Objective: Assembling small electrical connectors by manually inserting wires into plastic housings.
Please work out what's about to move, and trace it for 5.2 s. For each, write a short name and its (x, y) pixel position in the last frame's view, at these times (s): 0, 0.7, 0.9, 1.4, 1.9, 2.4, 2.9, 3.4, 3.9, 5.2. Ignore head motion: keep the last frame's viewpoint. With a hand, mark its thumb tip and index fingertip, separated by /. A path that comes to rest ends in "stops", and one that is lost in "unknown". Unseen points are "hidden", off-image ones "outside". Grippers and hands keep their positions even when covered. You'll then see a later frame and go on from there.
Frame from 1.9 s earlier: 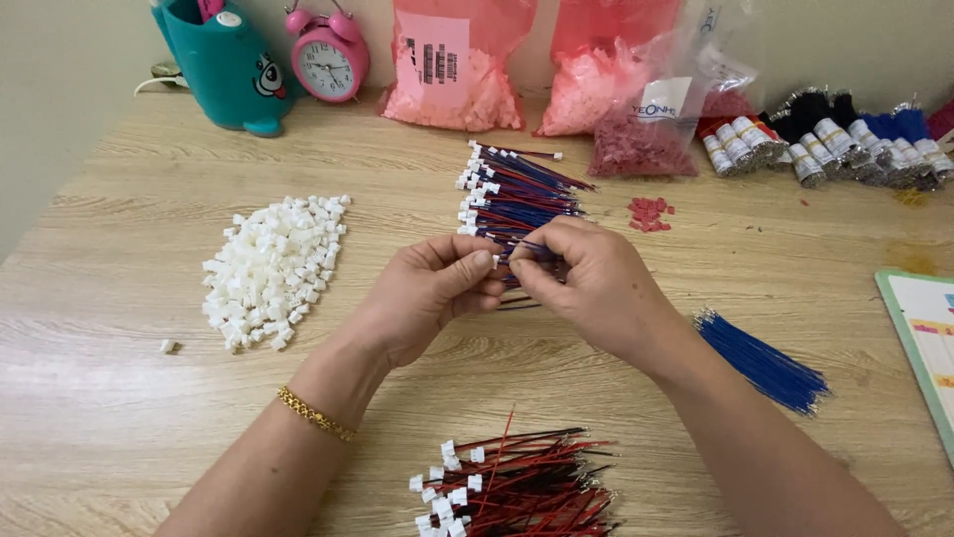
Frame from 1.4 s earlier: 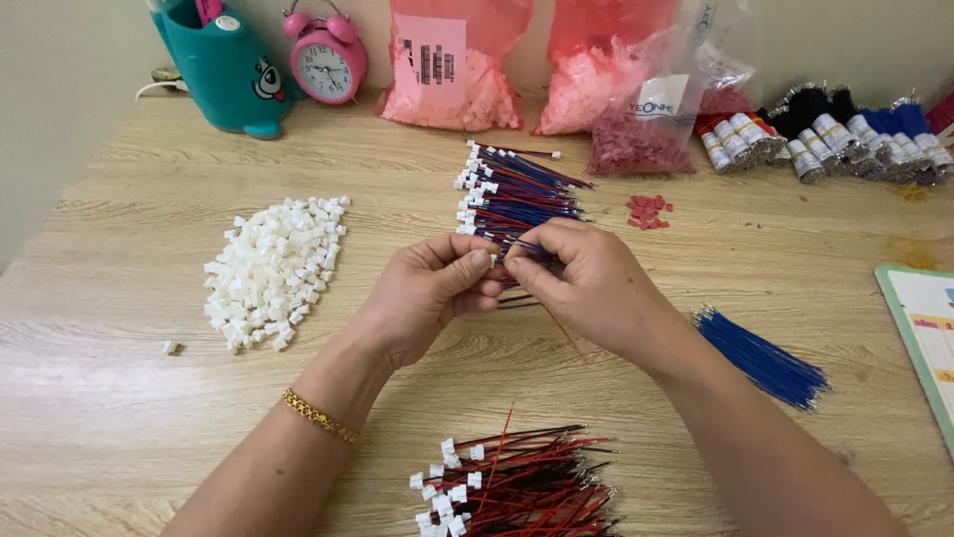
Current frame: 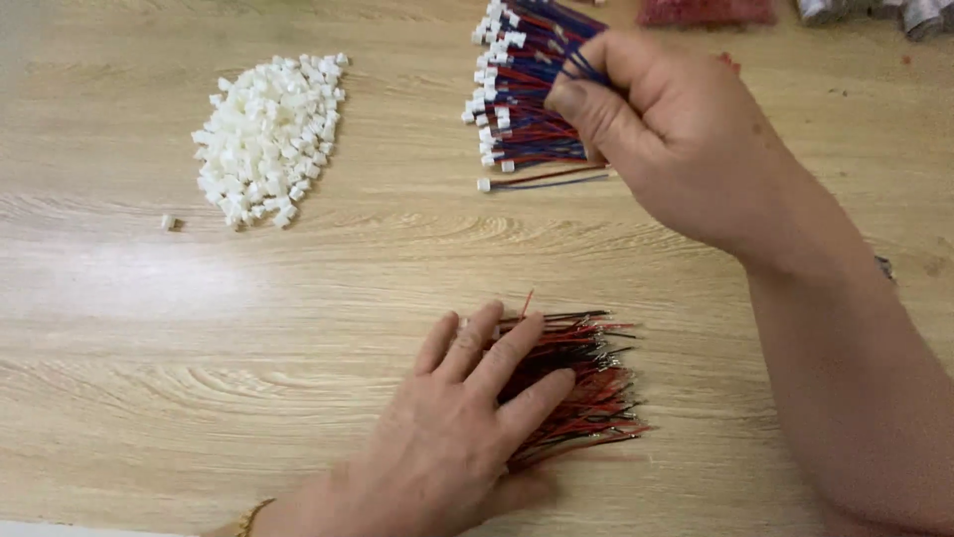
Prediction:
pile of red and black wires with white connectors: (555, 385) (543, 310) stops
small bunch of blue wires: (584, 69) (605, 44) (610, 48) (608, 64) (610, 70) (593, 89) (602, 96) (588, 94) (580, 99) (572, 126)
white connector with red and black leads: hidden hidden hidden hidden (490, 242) (490, 246) (500, 163) (516, 117) (517, 129) (533, 133)
left hand: (547, 496)/(569, 374) (488, 218)/(487, 202) (499, 242)/(499, 231) (523, 259)/(512, 258) (458, 205)/(478, 209) (481, 254)/(474, 263) (489, 181)/(498, 163) (518, 127)/(516, 109) (508, 134)/(516, 120) (522, 148)/(527, 133)
right hand: (557, 87)/(570, 120) (591, 73)/(595, 84) (593, 75)/(583, 88) (581, 83)/(579, 101) (582, 90)/(579, 107) (564, 106)/(565, 124) (556, 127)/(554, 132) (561, 117)/(552, 123) (557, 118)/(556, 118) (549, 122)/(547, 140)

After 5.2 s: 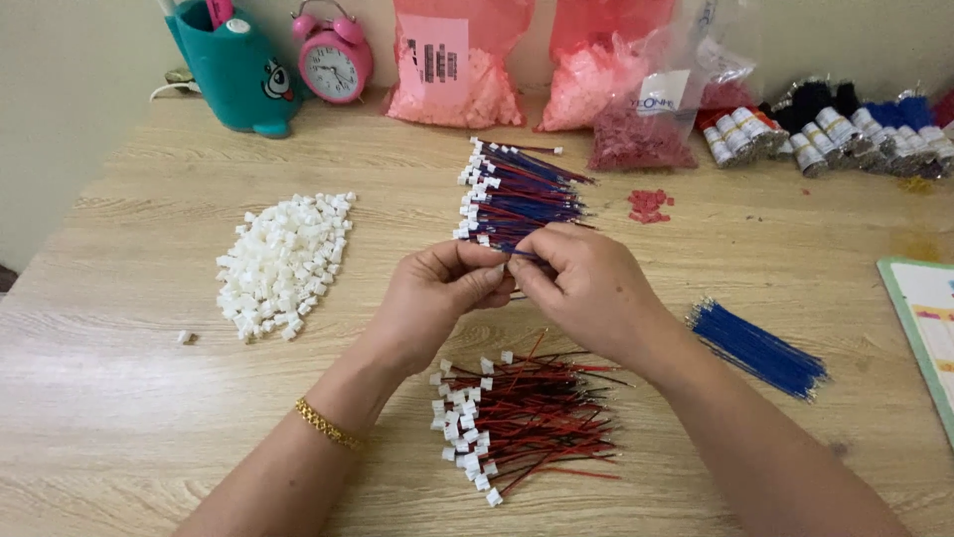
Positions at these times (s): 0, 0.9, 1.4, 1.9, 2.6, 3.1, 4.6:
small bunch of blue wires: (537, 261) (569, 209) (559, 242) (541, 249) (535, 254) (532, 250) (540, 261)
white connector with red and black leads: hidden (514, 361) (518, 336) (513, 267) (506, 262) stops
left hand: (499, 274)/(503, 260) (507, 358)/(504, 361) (502, 340)/(506, 342) (513, 272)/(511, 255) (504, 260)/(507, 253) (497, 262)/(500, 254) (493, 268)/(488, 254)
right hand: (518, 258)/(518, 270) (559, 219)/(567, 237) (538, 251)/(523, 236) (531, 257)/(524, 262) (524, 255)/(517, 264) (524, 257)/(518, 258) (523, 265)/(528, 276)

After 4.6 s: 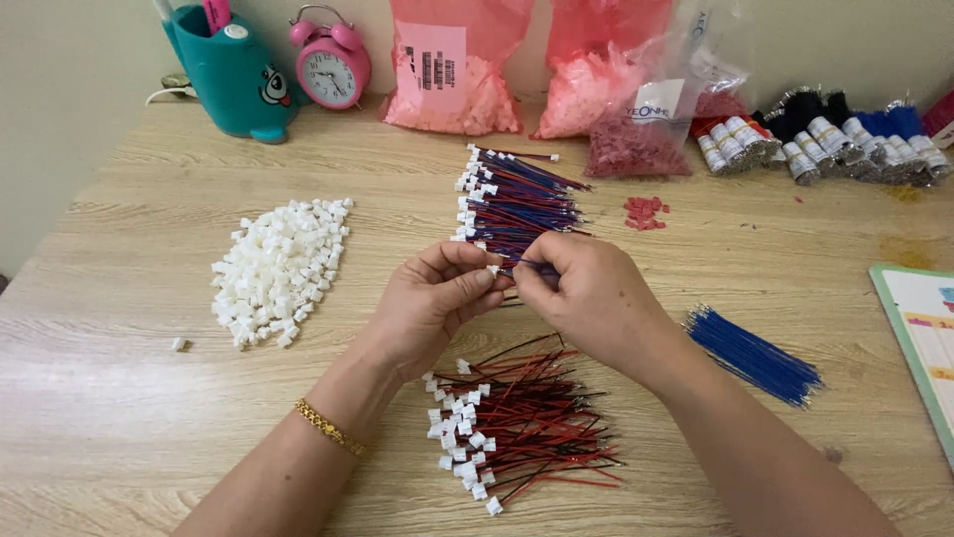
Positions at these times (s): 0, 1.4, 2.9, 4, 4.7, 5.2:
pile of red and black wires with white connectors: (516, 428) (516, 428) (541, 430) (503, 423) (507, 411) (507, 411)
white connector with red and black leads: (496, 270) (465, 246) hidden hidden hidden hidden
white connector with red and black leads: hidden hidden (556, 395) (565, 406) (566, 399) (584, 344)
left hand: (490, 274)/(485, 259) (458, 249)/(455, 229) (565, 432)/(545, 368) (457, 450)/(472, 403) (449, 366)/(454, 356) (429, 361)/(444, 350)
right hand: (520, 271)/(525, 282) (532, 270)/(541, 314) (578, 343)/(554, 345) (631, 369)/(615, 343) (608, 413)/(614, 392) (628, 374)/(633, 375)

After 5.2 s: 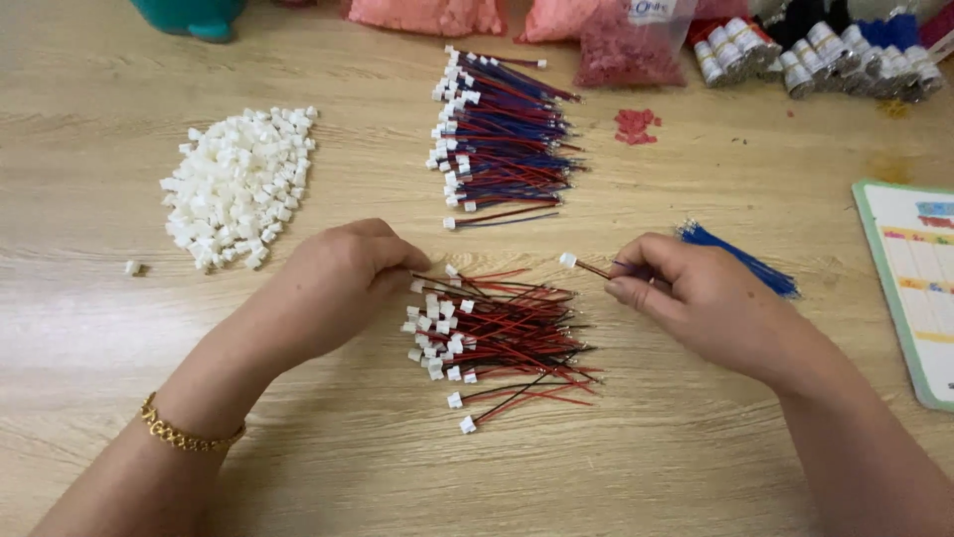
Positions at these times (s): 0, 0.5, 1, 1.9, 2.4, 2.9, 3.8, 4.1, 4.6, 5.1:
white connector with red and black leads: (572, 261) (508, 203) (483, 129) (482, 142) (481, 142) (484, 142) (487, 99) hidden hidden hidden
small bunch of blue wires: hidden hidden hidden hidden hidden hidden hidden (714, 249) (759, 205) (664, 202)
left hand: (412, 281)/(427, 270) (484, 225)/(495, 180) (477, 128)/(483, 120) (470, 137)/(488, 137) (470, 138)/(489, 136) (472, 137)/(488, 136) (480, 111)/(483, 98) (468, 150)/(466, 112) (420, 209)/(425, 181) (502, 135)/(529, 121)
right hand: (616, 288)/(620, 290) (563, 215)/(553, 220) (563, 124)/(550, 127) (508, 132)/(507, 146) (508, 136)/(509, 144) (508, 130)/(508, 142) (678, 156)/(686, 156) (703, 260)/(719, 239) (768, 210)/(761, 225) (678, 206)/(665, 223)

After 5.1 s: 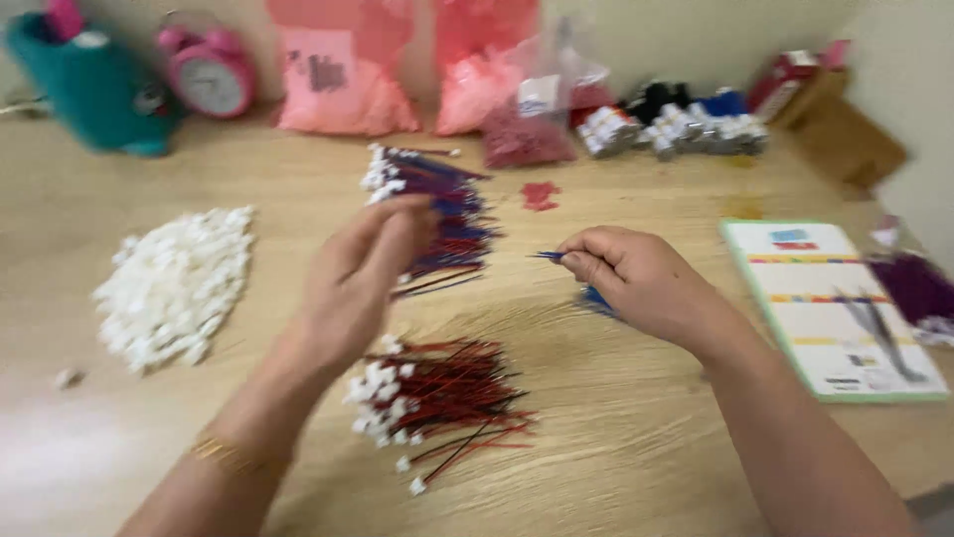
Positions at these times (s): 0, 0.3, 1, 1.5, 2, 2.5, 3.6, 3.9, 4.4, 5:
small bunch of blue wires: (558, 257) (517, 261) (416, 271) (428, 254) (440, 201) (426, 211) (444, 209) (445, 210) (447, 208) (438, 211)
white connector with red and black leads: hidden hidden (351, 356) (353, 299) (416, 212) (412, 215) (404, 224) (404, 226) (406, 228) (412, 227)
left hand: (409, 221)/(434, 205) (404, 207)/(453, 196) (351, 368)/(358, 348) (350, 312)/(361, 291) (413, 222)/(419, 208) (411, 221)/(415, 219) (398, 229)/(410, 216) (398, 231)/(410, 216) (400, 233)/(412, 218) (409, 231)/(416, 216)
right hand: (568, 259)/(563, 274) (405, 284)/(393, 293) (421, 275)/(414, 283) (434, 264)/(427, 263) (447, 209)/(436, 219) (437, 216)/(428, 222) (430, 220)/(430, 219) (429, 223)/(430, 224) (432, 225)/(432, 224) (422, 224)/(423, 224)

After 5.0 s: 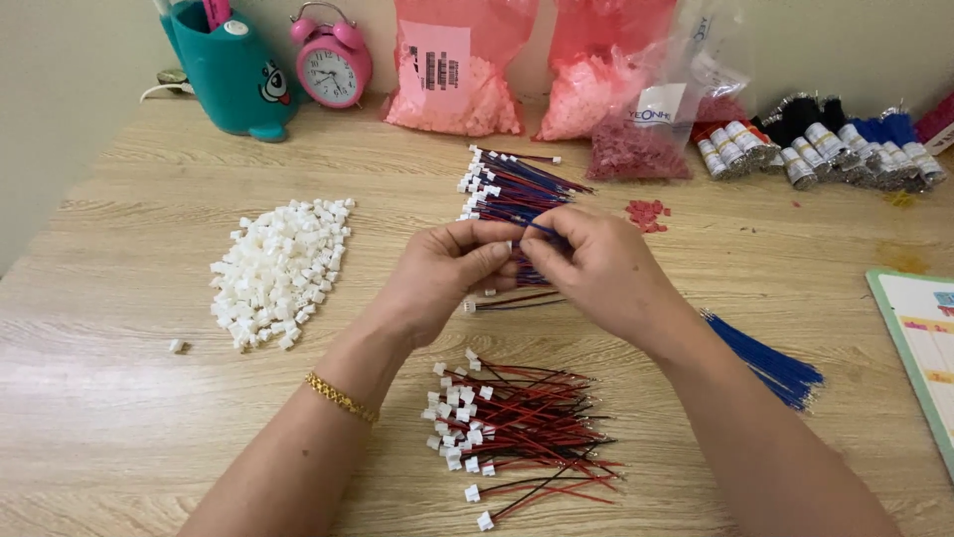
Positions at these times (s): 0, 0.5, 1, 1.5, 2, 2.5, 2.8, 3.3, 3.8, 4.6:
small bunch of blue wires: (546, 233) (600, 176) (554, 228) (544, 245) (542, 246) (547, 247) (548, 252) (550, 256) (550, 259) (617, 171)
white connector with red and black leads: (513, 245) (471, 290) hidden hidden hidden hidden hidden hidden hidden hidden
white connector with red and black leads: hidden hidden (442, 370) (450, 315) (495, 247) (494, 246) (501, 252) (502, 257) (506, 259) (468, 230)
left hand: (507, 247)/(516, 231) (462, 304)/(477, 283) (427, 376)/(449, 368) (454, 329)/(458, 316) (502, 254)/(507, 238) (494, 255)/(500, 234) (489, 244)/(504, 236) (490, 254)/(503, 244) (492, 255)/(504, 248) (464, 241)/(463, 194)
right hand: (527, 244)/(526, 244) (608, 188)/(604, 195) (558, 237)/(558, 240) (545, 256)/(544, 257) (538, 264)/(535, 260) (534, 250)/(528, 251) (532, 260)/(529, 261) (535, 263)/(530, 269) (528, 264)/(527, 266) (603, 178)/(605, 175)

